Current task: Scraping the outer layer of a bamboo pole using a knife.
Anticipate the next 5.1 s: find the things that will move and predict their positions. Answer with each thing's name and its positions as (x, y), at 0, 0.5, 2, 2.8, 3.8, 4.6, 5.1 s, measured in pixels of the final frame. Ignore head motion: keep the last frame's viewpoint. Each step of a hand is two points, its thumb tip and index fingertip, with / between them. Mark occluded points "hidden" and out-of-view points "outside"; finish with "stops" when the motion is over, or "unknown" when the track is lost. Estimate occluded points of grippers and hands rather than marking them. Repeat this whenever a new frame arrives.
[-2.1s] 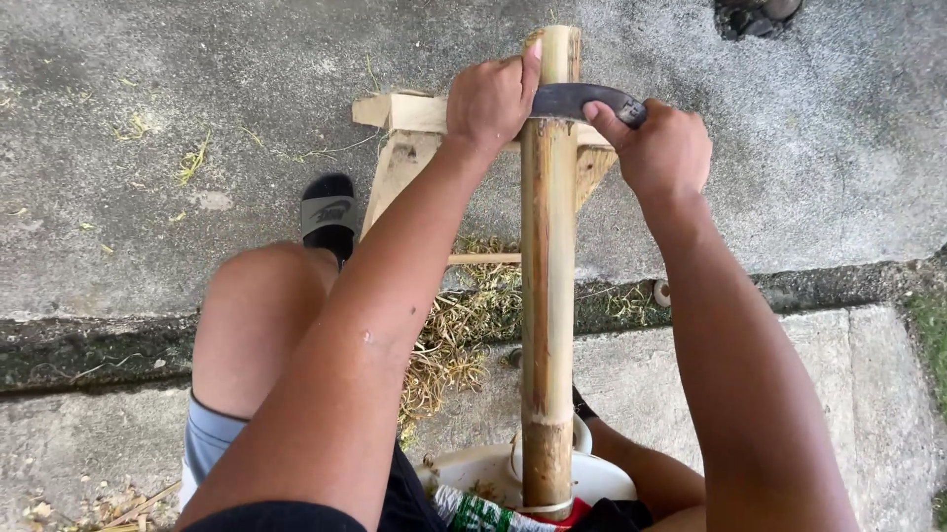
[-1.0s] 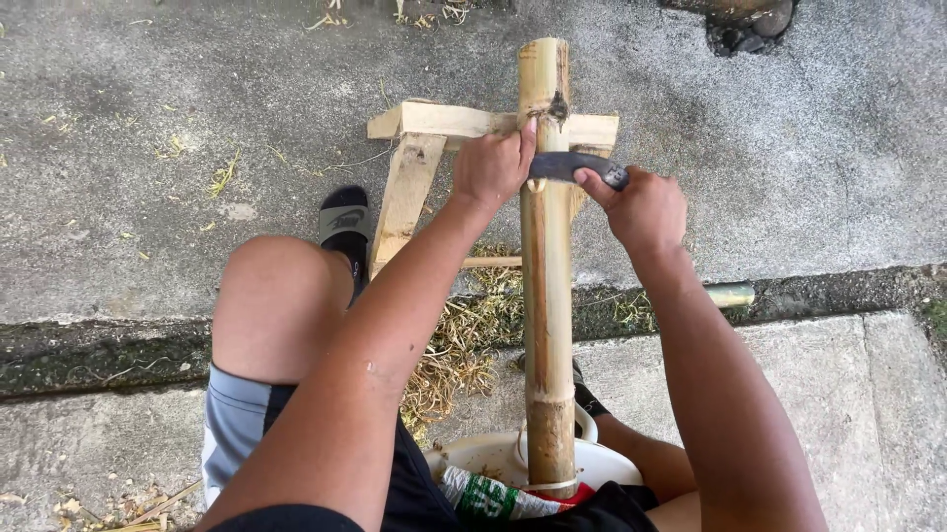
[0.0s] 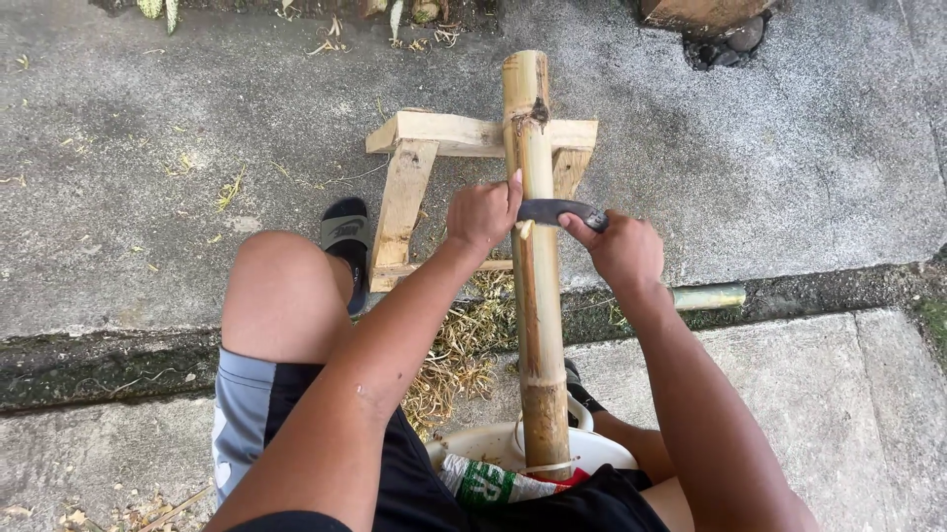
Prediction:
curved dark-bladed knife: (579, 213) (580, 278) (637, 298) (603, 270) (587, 111) (578, 107) (579, 106)
left hand: (520, 175)/(508, 213) (521, 243)/(510, 273) (536, 313)/(506, 319) (548, 344)/(501, 329) (534, 58)/(519, 94) (512, 59)/(498, 103) (509, 63)/(499, 104)
right hand: (560, 224)/(607, 249) (562, 290)/(607, 309) (630, 307)/(654, 345) (594, 276)/(622, 312) (570, 118)/(617, 148) (557, 117)/(606, 143) (559, 113)/(604, 143)

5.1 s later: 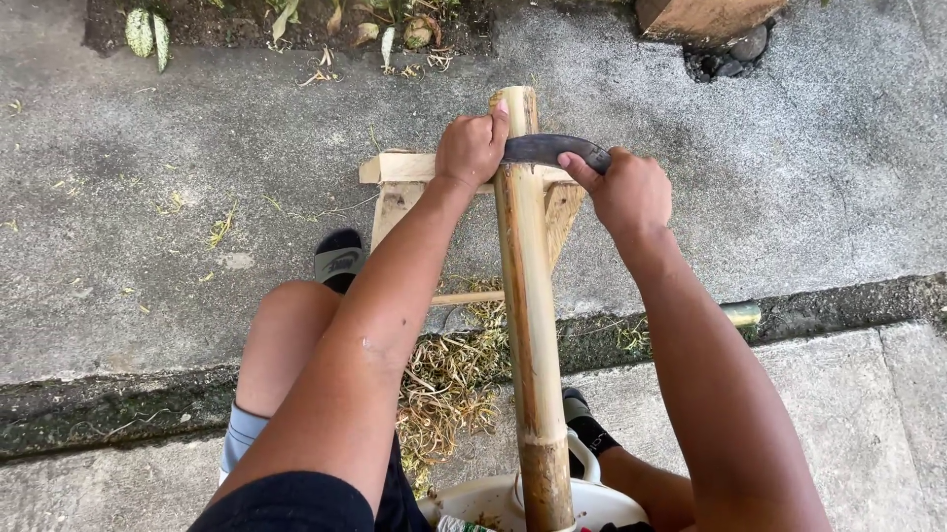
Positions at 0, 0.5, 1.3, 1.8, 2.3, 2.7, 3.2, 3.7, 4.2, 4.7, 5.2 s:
curved dark-bladed knife: (580, 151) (581, 150) (581, 156) (582, 165) (581, 181) (579, 194) (583, 224) (586, 256) (586, 296) (591, 361) (592, 424)
left hand: (505, 107)/(497, 146) (505, 107)/(498, 152) (506, 114)/(499, 158) (505, 120)/(497, 162) (500, 134)/(497, 179) (499, 145)/(493, 185) (505, 180)/(498, 208) (510, 206)/(503, 245) (510, 247)/(501, 282) (511, 311)/(506, 343) (518, 371)/(507, 403)
right hand: (558, 163)/(608, 189) (562, 165)/(608, 194) (561, 172)/(607, 201) (561, 179)/(609, 205) (560, 196)/(607, 223) (559, 209)/(605, 234) (565, 239)/(607, 264) (567, 269)/(613, 292) (569, 311)/(615, 329) (575, 374)/(620, 390) (580, 436)/(623, 452)

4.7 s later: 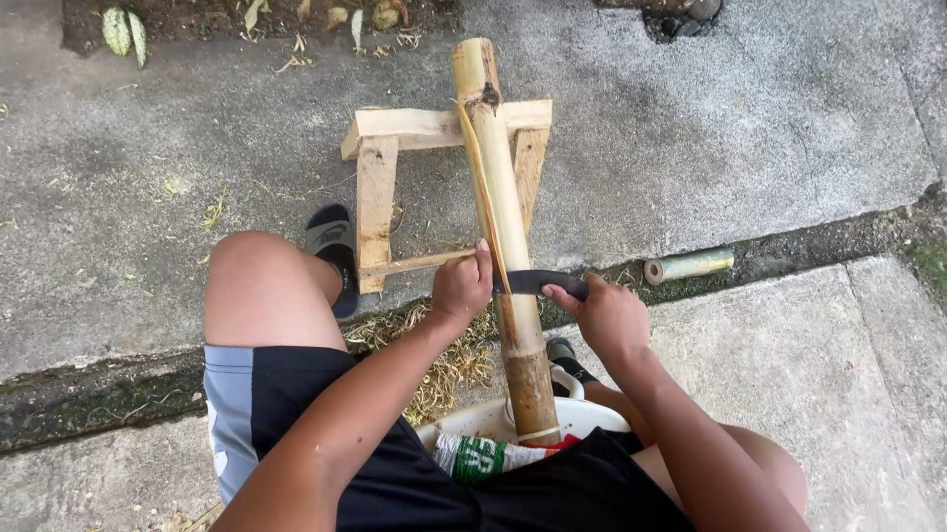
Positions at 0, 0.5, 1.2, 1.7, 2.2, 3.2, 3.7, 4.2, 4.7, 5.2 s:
curved dark-bladed knife: (561, 282) (569, 341) (570, 353) (572, 296) (610, 148) (562, 97) (551, 89) (543, 85) (531, 82) (533, 81)
long bamboo pole: (507, 248) (507, 248) (507, 248) (509, 245) (514, 239) (486, 199) stops
left hand: (485, 245)/(484, 280) (497, 302)/(491, 337) (487, 309)/(487, 348) (491, 203)/(475, 230) (497, 170)/(473, 132) (476, 81)/(475, 103) (475, 90)/(468, 103) (476, 55)/(471, 83) (453, 50)/(458, 87) (451, 53)/(455, 93)
right hand: (546, 292)/(590, 306) (558, 350)/(600, 363) (561, 363)/(601, 375) (560, 313)/(588, 322) (602, 173)/(627, 202) (544, 117)/(592, 139) (530, 107)/(574, 120) (524, 104)/(567, 117) (510, 96)/(551, 110) (506, 98)/(557, 108)

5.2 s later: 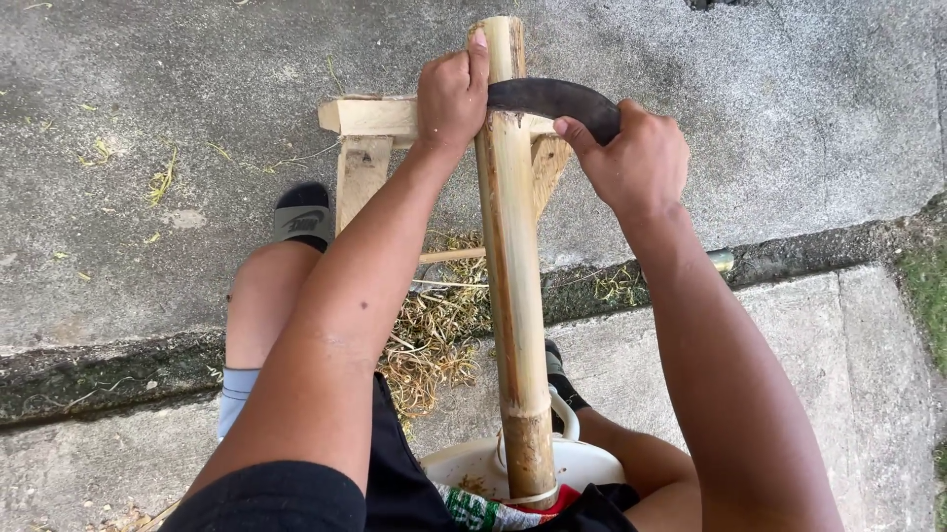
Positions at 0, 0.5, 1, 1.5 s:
curved dark-bladed knife: (586, 105) (587, 114) (588, 125) (593, 124)
left hand: (482, 39)/(478, 88) (482, 51)/(480, 104) (485, 62)/(478, 107) (487, 63)/(484, 110)
right hand: (551, 129)/(613, 152) (557, 140)/(612, 165) (559, 151)/(612, 168) (559, 148)/(616, 169)

